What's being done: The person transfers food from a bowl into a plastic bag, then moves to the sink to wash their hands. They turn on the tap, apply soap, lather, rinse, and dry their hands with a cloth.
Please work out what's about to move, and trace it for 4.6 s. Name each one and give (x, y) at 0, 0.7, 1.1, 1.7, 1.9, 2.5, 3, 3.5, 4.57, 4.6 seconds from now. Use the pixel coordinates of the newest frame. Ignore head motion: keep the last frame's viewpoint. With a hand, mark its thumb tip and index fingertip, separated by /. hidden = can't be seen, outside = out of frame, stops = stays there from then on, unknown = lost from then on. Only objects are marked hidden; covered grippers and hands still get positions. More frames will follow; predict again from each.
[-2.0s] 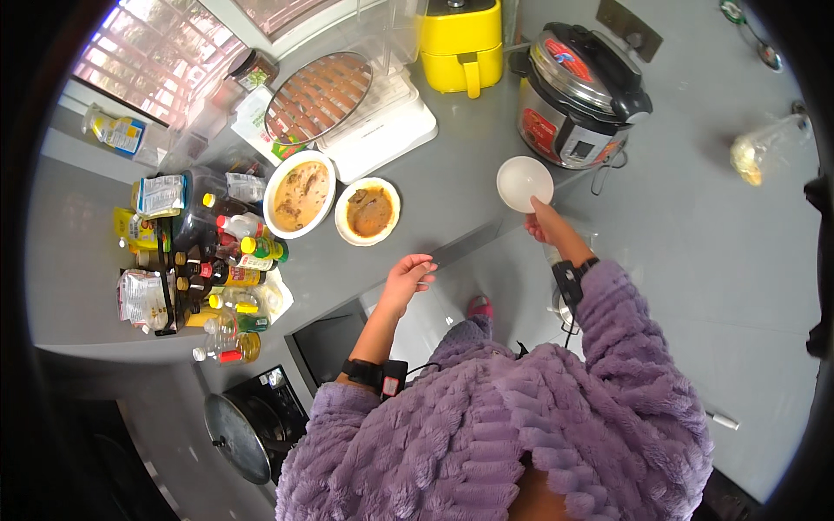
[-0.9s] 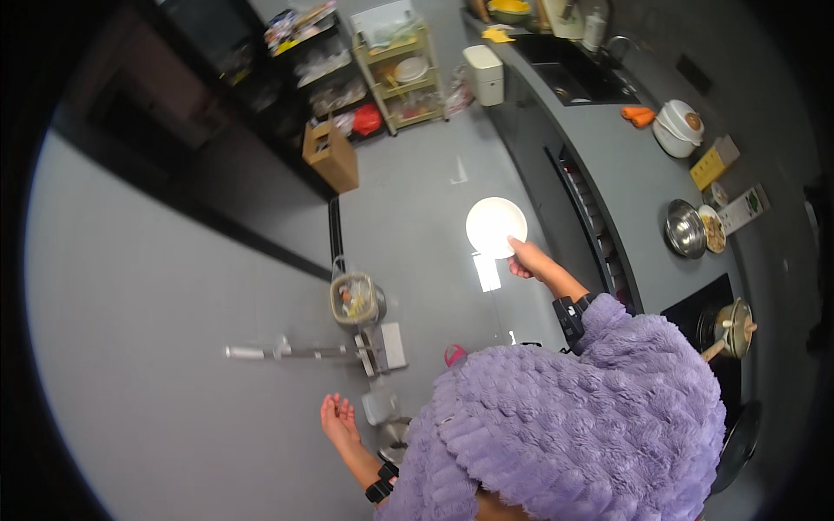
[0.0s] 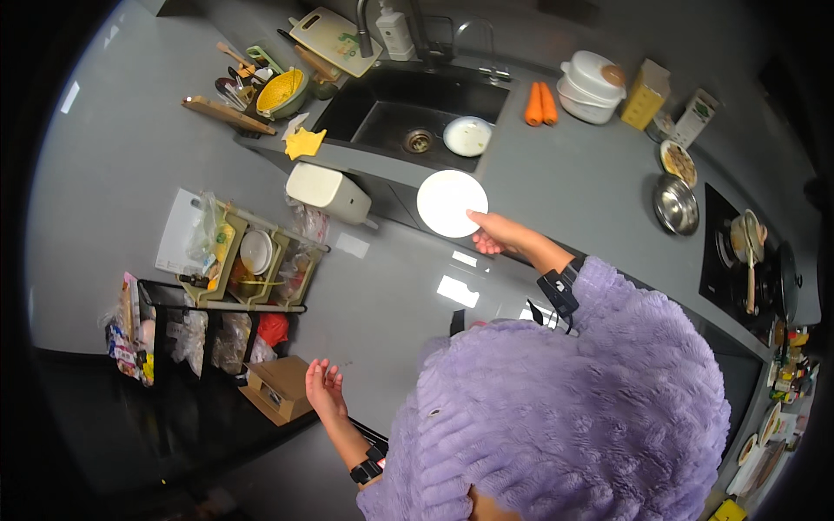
small white bowl: (451, 203) (354, 82) (359, 125) (347, 93) (347, 93) (347, 93) (347, 93) (347, 93) (375, 156) (375, 158)
gooseneck metal faucet: (364, 21) (364, 21) (364, 21) (364, 21) (401, 53) (361, 31) stops
left hand: (316, 366)/(317, 359) (304, 145)/(309, 145) (335, 146)/(341, 145) (348, 123)/(354, 123) (353, 117)/(358, 117) (385, 100)/(392, 102) (385, 121)/(398, 125) (384, 123)/(389, 125) (342, 145)/(351, 148) (343, 145)/(352, 148)
right hand: (468, 210)/(479, 238) (409, 118)/(412, 133) (388, 154)/(393, 173) (441, 53)/(470, 52) (448, 54)/(466, 53) (403, 92)/(414, 91) (396, 123)/(394, 128) (398, 128)/(391, 133) (387, 172)/(386, 182) (388, 172)/(387, 181)

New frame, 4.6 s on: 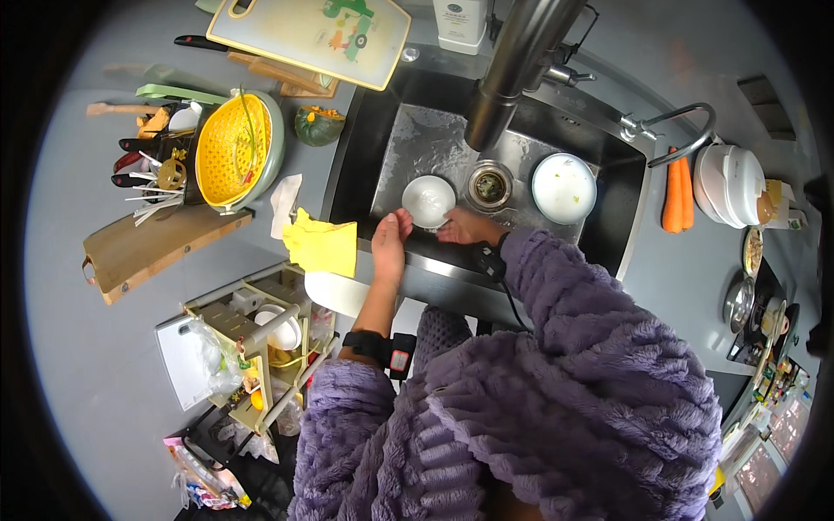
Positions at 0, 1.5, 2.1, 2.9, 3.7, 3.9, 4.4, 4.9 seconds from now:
small white bowl: (429, 202) (458, 191) stops
left hand: (388, 214)/(401, 211) (388, 208)/(402, 209) (392, 209)/(403, 211) (392, 209)/(403, 211) (510, 164)/(525, 175) (525, 172)/(550, 192) (525, 170)/(552, 194) (528, 178)/(558, 206)
right hand: (446, 213)/(442, 221) (541, 26)/(516, 18) outside outside (531, 211)/(526, 190) (534, 196)/(547, 180) (521, 202)/(530, 189) (526, 208)/(539, 193)

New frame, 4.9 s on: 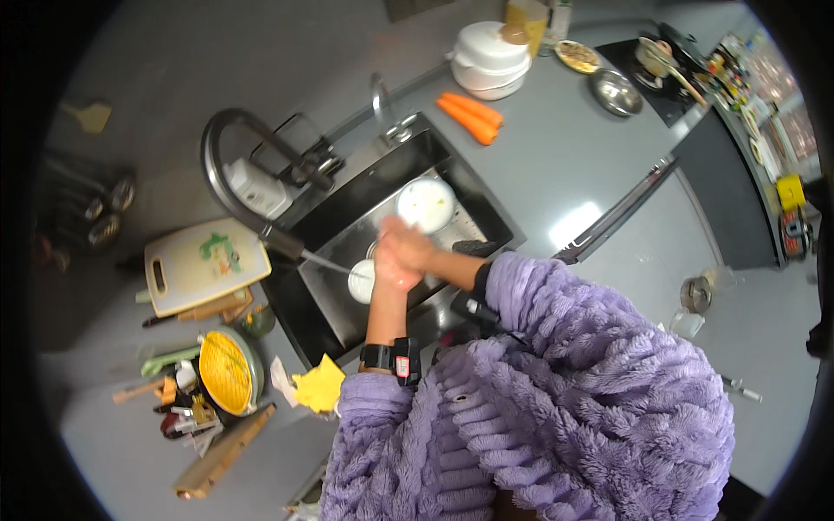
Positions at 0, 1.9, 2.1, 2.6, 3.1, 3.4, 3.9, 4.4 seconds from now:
left hand: (373, 233)/(406, 224) (388, 229)/(389, 236) (393, 225)/(392, 232) (393, 225)/(402, 224) (426, 235)/(414, 239) (388, 236)/(393, 249) (403, 279)/(409, 270) (369, 292)/(373, 283)
right hand: (384, 248)/(389, 231) (387, 255)/(380, 246) (387, 247)/(379, 240) (394, 224)/(385, 234) (385, 240)/(389, 246) (394, 260)/(392, 253) (415, 202)/(394, 205) (418, 207)/(405, 209)

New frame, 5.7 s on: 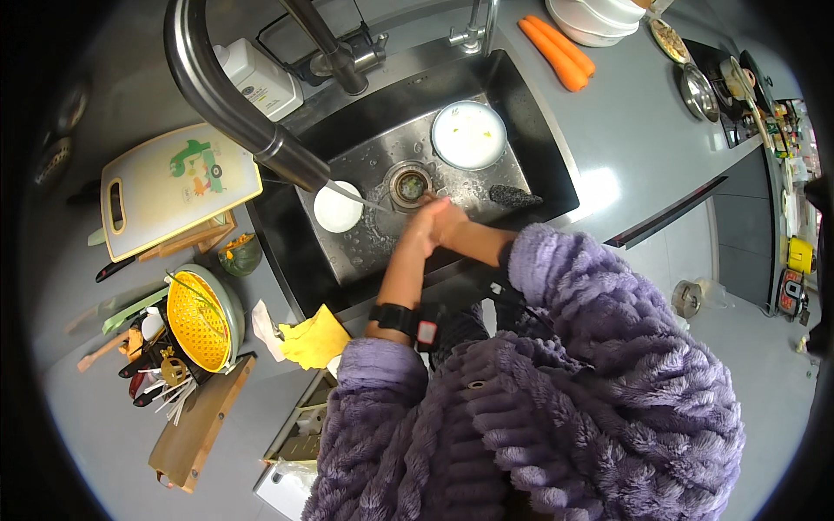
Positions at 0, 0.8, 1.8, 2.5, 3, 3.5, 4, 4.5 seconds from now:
gooseneck metal faucet: (219, 98) (219, 98) (219, 98) (348, 68) (320, 40) stops
left hand: (439, 197)/(443, 200) (429, 194)/(432, 183) (380, 208)/(392, 202) (406, 161)/(417, 168) (401, 200)/(400, 208) (420, 196)/(421, 190) (446, 164)/(439, 167) (404, 193)/(407, 188)
right hand: (423, 227)/(423, 218) (422, 172)/(421, 187) (395, 191)/(386, 184) (409, 26)/(348, 65) (408, 168)/(401, 175) (424, 176)/(421, 174) (454, 174)/(445, 179) (408, 179)/(404, 181)

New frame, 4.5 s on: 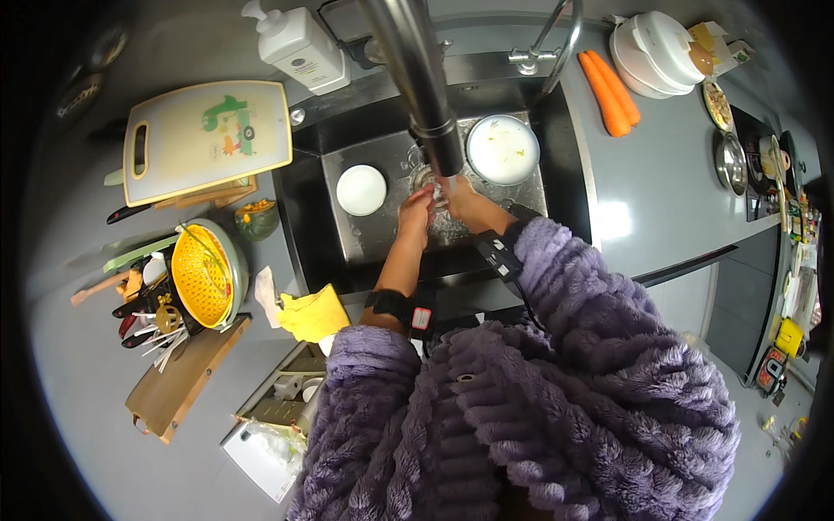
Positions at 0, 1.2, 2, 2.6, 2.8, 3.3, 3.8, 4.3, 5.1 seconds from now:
left hand: (429, 193)/(433, 188) (416, 214)/(414, 206) (442, 172)/(453, 183) (451, 185)/(449, 181) (420, 194)/(419, 191) (450, 169)/(459, 175) (463, 176)/(468, 166) (447, 222)/(426, 193) (473, 193)/(483, 204)
right hand: (435, 178)/(430, 179) (418, 209)/(417, 208) (455, 183)/(447, 179) (464, 175)/(457, 174) (427, 186)/(426, 182) (458, 188)/(450, 177) (441, 193)/(433, 198) (428, 209)/(426, 208) (433, 178)/(427, 173)

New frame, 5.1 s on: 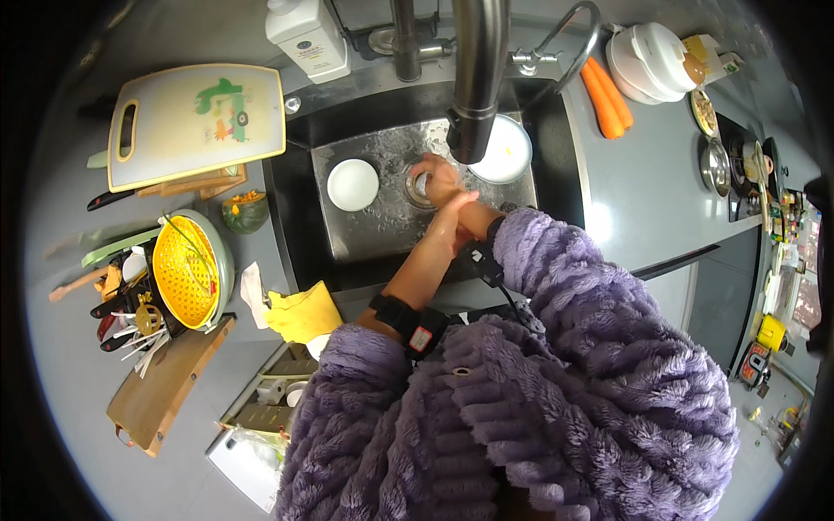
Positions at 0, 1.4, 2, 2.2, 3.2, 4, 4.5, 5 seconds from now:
left hand: (472, 188)/(480, 200) (469, 162)/(472, 156) (438, 209)/(420, 183) (443, 218)/(441, 205) (428, 174)/(461, 185) (437, 163)/(457, 174) (467, 162)/(468, 151) (447, 220)/(431, 192)
right hand: (426, 174)/(421, 169) (448, 183)/(440, 189) (409, 193)/(411, 199) (423, 197)/(429, 168) (433, 170)/(431, 162) (447, 170)/(439, 163) (454, 176)/(439, 186) (421, 197)/(418, 208)

